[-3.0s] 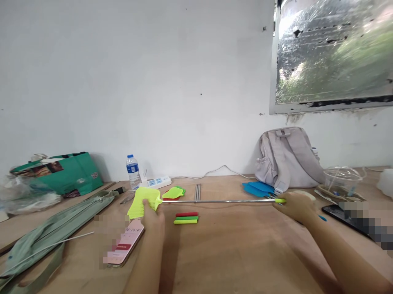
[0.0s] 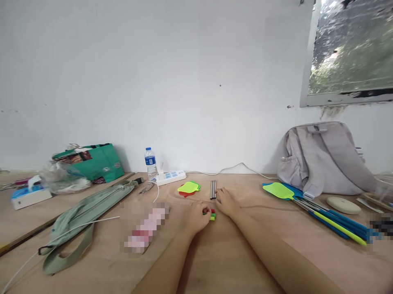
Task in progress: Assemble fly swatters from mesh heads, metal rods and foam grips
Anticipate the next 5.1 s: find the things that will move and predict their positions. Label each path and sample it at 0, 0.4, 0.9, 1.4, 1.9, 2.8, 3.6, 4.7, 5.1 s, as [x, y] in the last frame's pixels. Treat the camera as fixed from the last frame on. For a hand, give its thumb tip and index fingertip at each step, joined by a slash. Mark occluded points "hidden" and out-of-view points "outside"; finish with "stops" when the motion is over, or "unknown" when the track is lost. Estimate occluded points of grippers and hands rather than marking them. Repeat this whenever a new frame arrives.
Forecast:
yellow foam grip: [212, 219] [212, 217] [210, 219] [231, 219] [239, 224] [250, 225] [265, 228] [304, 219] [298, 217]
telescopic metal rod: [216, 189] [215, 189] [229, 196] [267, 212] [265, 222] [265, 226] [271, 219] [251, 219] [253, 227]
yellow mesh head: [188, 187] [188, 187] [188, 187] [188, 187] [188, 187] [188, 187] [192, 186] [215, 237] [213, 241]
right hand: [218, 200]/[215, 194] [217, 199]/[215, 196] [231, 199]/[230, 197] [257, 214]/[257, 215] [255, 216]/[249, 217] [250, 219]/[243, 227] [255, 210]/[260, 222] [253, 224]/[246, 221] [252, 232]/[246, 230]

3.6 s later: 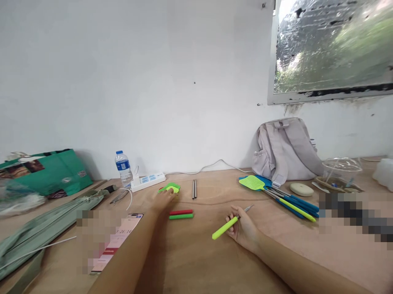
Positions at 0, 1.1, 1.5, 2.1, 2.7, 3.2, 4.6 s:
yellow foam grip: [225, 228] [261, 211] [261, 209] [265, 217] [266, 228] [263, 227] [252, 200]
telescopic metal rod: [243, 213] [225, 216] [227, 224] [228, 228] [224, 231] [222, 228] [216, 201]
yellow mesh head: [171, 189] [189, 240] [189, 244] [190, 240] [183, 228] [181, 224] [162, 200]
left hand: [172, 196]/[178, 194] [210, 235]/[206, 228] [211, 254]/[206, 240] [215, 253]/[209, 239] [214, 238]/[209, 233] [214, 232]/[208, 232] [190, 203]/[191, 200]
right hand: [230, 206]/[234, 217] [226, 221]/[221, 218] [226, 229]/[221, 227] [226, 231]/[224, 234] [222, 231]/[230, 235] [220, 230]/[228, 234] [247, 201]/[251, 203]

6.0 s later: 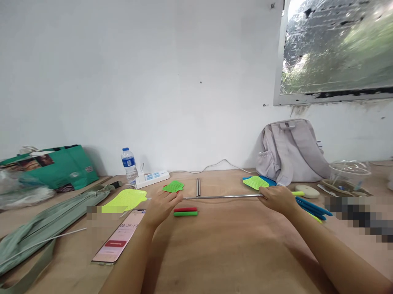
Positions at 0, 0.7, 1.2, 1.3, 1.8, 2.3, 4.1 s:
yellow foam grip: [297, 194] [326, 191] [336, 191] [336, 193] [338, 192] [340, 192] [307, 198]
telescopic metal rod: [218, 197] [224, 196] [230, 195] [230, 196] [230, 198] [230, 197] [226, 198]
yellow mesh head: [125, 201] [115, 201] [118, 198] [119, 198] [116, 200] [117, 200] [124, 197]
left hand: [176, 198]/[180, 198] [165, 199]/[170, 198] [169, 197]/[171, 198] [169, 197]/[171, 198] [166, 199]/[167, 200] [162, 199]/[164, 199] [121, 196]/[112, 194]
right hand: [261, 193]/[265, 196] [283, 191]/[290, 194] [290, 191]/[296, 194] [291, 191]/[297, 195] [292, 193]/[298, 196] [290, 193]/[297, 196] [291, 201]/[302, 203]

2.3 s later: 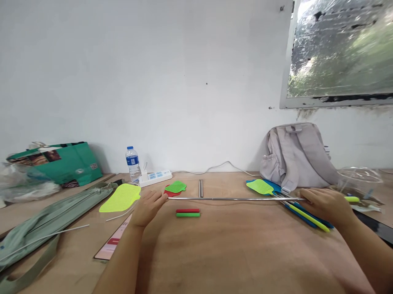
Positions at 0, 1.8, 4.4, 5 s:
yellow foam grip: [350, 199] [314, 205] [260, 212] [246, 223]
telescopic metal rod: [233, 199] [229, 200] [222, 204] [229, 214]
yellow mesh head: [122, 198] [127, 195] [166, 192] [195, 196]
left hand: [166, 198]/[167, 198] [125, 193]/[116, 191] [170, 185]/[173, 184] [199, 195]/[186, 187]
right hand: [296, 198]/[304, 201] [297, 206]/[308, 209] [253, 214]/[255, 217] [239, 230]/[242, 233]

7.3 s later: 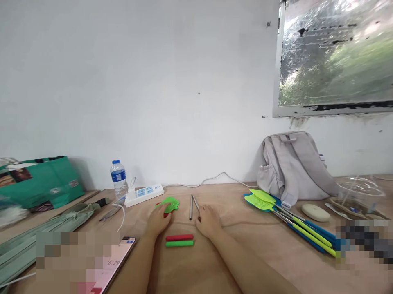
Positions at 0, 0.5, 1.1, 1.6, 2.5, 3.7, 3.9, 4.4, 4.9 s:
telescopic metal rod: [196, 203] [202, 203] [210, 191] [217, 194] [226, 194] [220, 206] [219, 206] [190, 208] [178, 214]
green mesh head: [170, 204] [175, 197] [170, 186] [167, 143] [186, 195] [176, 205] [173, 203] [132, 214] [82, 257]
left hand: [169, 213]/[171, 204] [174, 215]/[176, 208] [166, 204]/[169, 201] [165, 177]/[171, 176] [200, 204]/[200, 205] [204, 206]/[202, 212] [202, 205]/[199, 211] [186, 211]/[190, 210] [168, 218]/[170, 217]
right hand: [198, 218]/[198, 214] [203, 210]/[203, 206] [208, 199]/[210, 199] [210, 197]/[213, 202] [229, 198]/[226, 196] [216, 208]/[217, 208] [214, 208]/[216, 210] [208, 225]/[201, 217] [191, 253]/[185, 245]

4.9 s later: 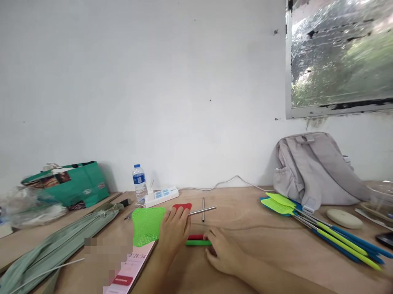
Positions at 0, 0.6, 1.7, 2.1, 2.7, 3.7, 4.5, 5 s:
telescopic metal rod: [198, 212] [204, 216] [218, 223] [225, 228] [237, 240] [244, 245] [247, 237] [249, 237]
green mesh head: [148, 225] [159, 214] [174, 232] [177, 228] [185, 241] [195, 240] [198, 250] [186, 238]
green foam grip: [198, 243] [206, 264] [254, 239] [262, 236] [259, 243] hidden hidden [305, 242]
left hand: [188, 216]/[189, 215] [187, 221]/[196, 214] [209, 228]/[210, 228] [215, 231]/[215, 231] [230, 243]/[227, 244] [243, 251]/[240, 249] [233, 247]/[230, 251] [230, 242]/[237, 235]
right hand: [211, 251]/[204, 243] [219, 276]/[207, 266] [256, 244]/[249, 242] [259, 239]/[248, 232] [256, 247]/[251, 246] [251, 252]/[251, 253] [264, 230]/[270, 235] [265, 239]/[267, 244]

